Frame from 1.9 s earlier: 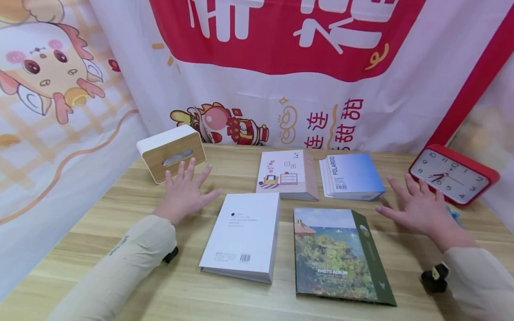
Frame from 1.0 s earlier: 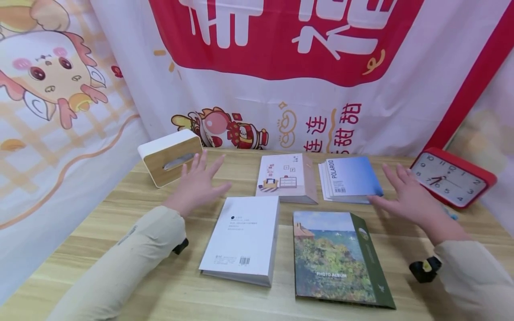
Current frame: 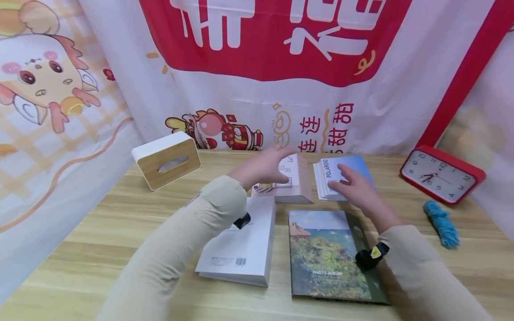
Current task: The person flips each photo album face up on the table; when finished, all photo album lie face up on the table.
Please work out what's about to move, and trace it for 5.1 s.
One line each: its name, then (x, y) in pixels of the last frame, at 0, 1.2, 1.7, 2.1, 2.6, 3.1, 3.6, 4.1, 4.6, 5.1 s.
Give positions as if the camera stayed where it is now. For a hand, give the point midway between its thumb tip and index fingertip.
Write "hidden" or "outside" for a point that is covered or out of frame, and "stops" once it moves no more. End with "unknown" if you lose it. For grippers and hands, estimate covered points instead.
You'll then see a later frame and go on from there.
pink and white illustrated photo album: (289, 177) (289, 177) (284, 174) (285, 173) (290, 169) (293, 166) (296, 160) (293, 159) stops
left hand: (289, 166) (306, 185) (303, 192) (304, 190) (303, 179) (302, 169) (292, 160) (281, 159) (283, 162) (287, 163)
right hand: (328, 172) (308, 186) (307, 190) (307, 191) (311, 184) (313, 171) (304, 159) (294, 159) (296, 160) (291, 165)

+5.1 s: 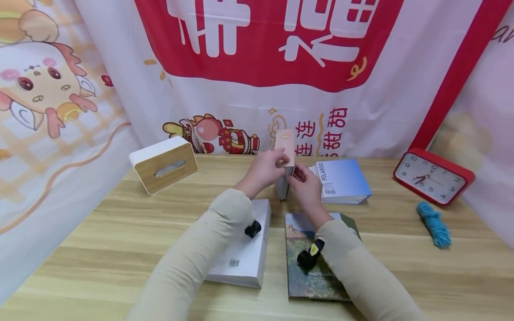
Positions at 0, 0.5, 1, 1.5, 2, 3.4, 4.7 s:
pink and white illustrated photo album: (284, 161) (280, 162) (276, 164) (273, 166) (269, 168) (262, 174) (258, 176)
left hand: (283, 166) (283, 165) (278, 167) (266, 172) (252, 173) (237, 188) (279, 174)
right hand: (287, 168) (282, 177) (277, 187) (279, 186) (278, 182) (272, 193) (332, 178)

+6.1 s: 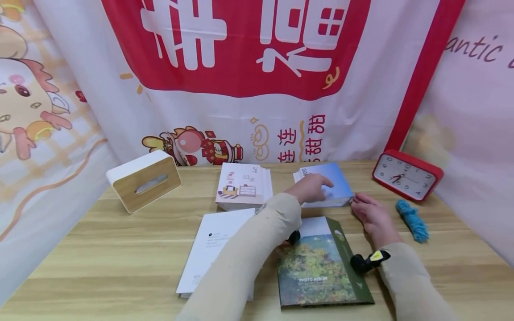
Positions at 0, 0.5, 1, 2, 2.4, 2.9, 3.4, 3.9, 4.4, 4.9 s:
blue Polaroid photo album: (328, 182) (327, 183) (327, 183) (317, 169) (314, 167) (313, 167) (307, 167) stops
left hand: (324, 192) (318, 197) (316, 198) (311, 183) (305, 183) (303, 170) (301, 165) (297, 171) (298, 169) (310, 170)
right hand: (351, 196) (346, 196) (344, 193) (322, 166) (315, 168) (314, 169) (309, 169) (305, 171) (306, 183) (310, 183)

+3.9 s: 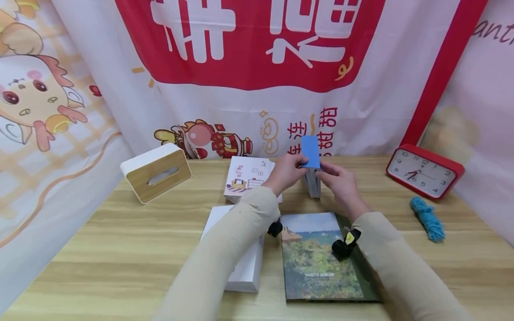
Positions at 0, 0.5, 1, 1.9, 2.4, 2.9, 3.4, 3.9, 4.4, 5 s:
blue Polaroid photo album: (312, 164) (313, 164) (315, 165) (309, 171) (308, 174) (308, 178) (308, 178) (309, 178) (303, 180) (303, 180)
left hand: (306, 166) (307, 164) (320, 165) (308, 166) (298, 178) (294, 188) (295, 189) (292, 179) (272, 182) (246, 245)
right hand: (315, 166) (316, 178) (320, 179) (316, 176) (320, 181) (318, 192) (318, 194) (318, 188) (304, 192) (271, 225)

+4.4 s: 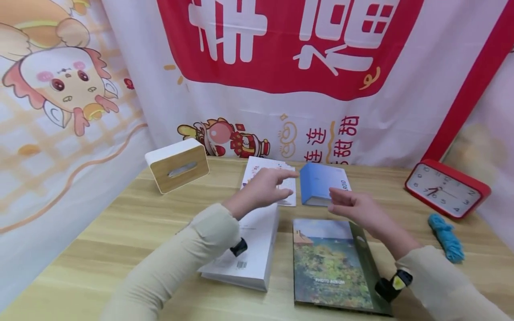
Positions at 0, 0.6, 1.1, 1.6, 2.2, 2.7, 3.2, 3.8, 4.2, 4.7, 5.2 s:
white photo album: (247, 245) (247, 245) (247, 245) (243, 242) (250, 229) (256, 226) (261, 219) (257, 215) (258, 215) (254, 215) (251, 216)
left hand: (292, 185) (264, 244) (262, 269) (263, 266) (263, 247) (260, 240) (249, 228) (245, 224) (253, 228) (262, 229) (258, 225)
right hand: (323, 197) (289, 227) (278, 243) (278, 243) (270, 246) (270, 241) (265, 225) (261, 221) (261, 225) (257, 234) (260, 238)

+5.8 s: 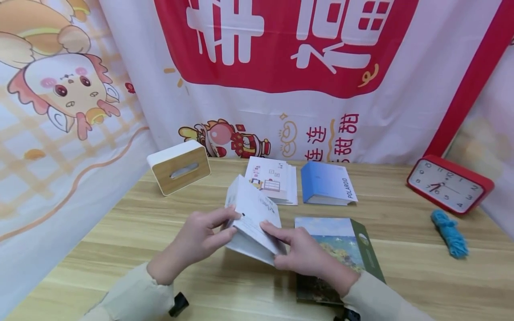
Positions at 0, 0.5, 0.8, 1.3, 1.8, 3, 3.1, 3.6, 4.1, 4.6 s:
white photo album: (253, 218) (245, 225) (241, 229) stops
left hand: (234, 224) (214, 235) (207, 247) (206, 256) (208, 255) (301, 238) (312, 241) (352, 257) (365, 272) (365, 286)
right hand: (264, 241) (255, 245) (249, 253) (245, 260) (245, 256) (341, 228) (353, 231) (375, 249) (376, 262) (373, 268)

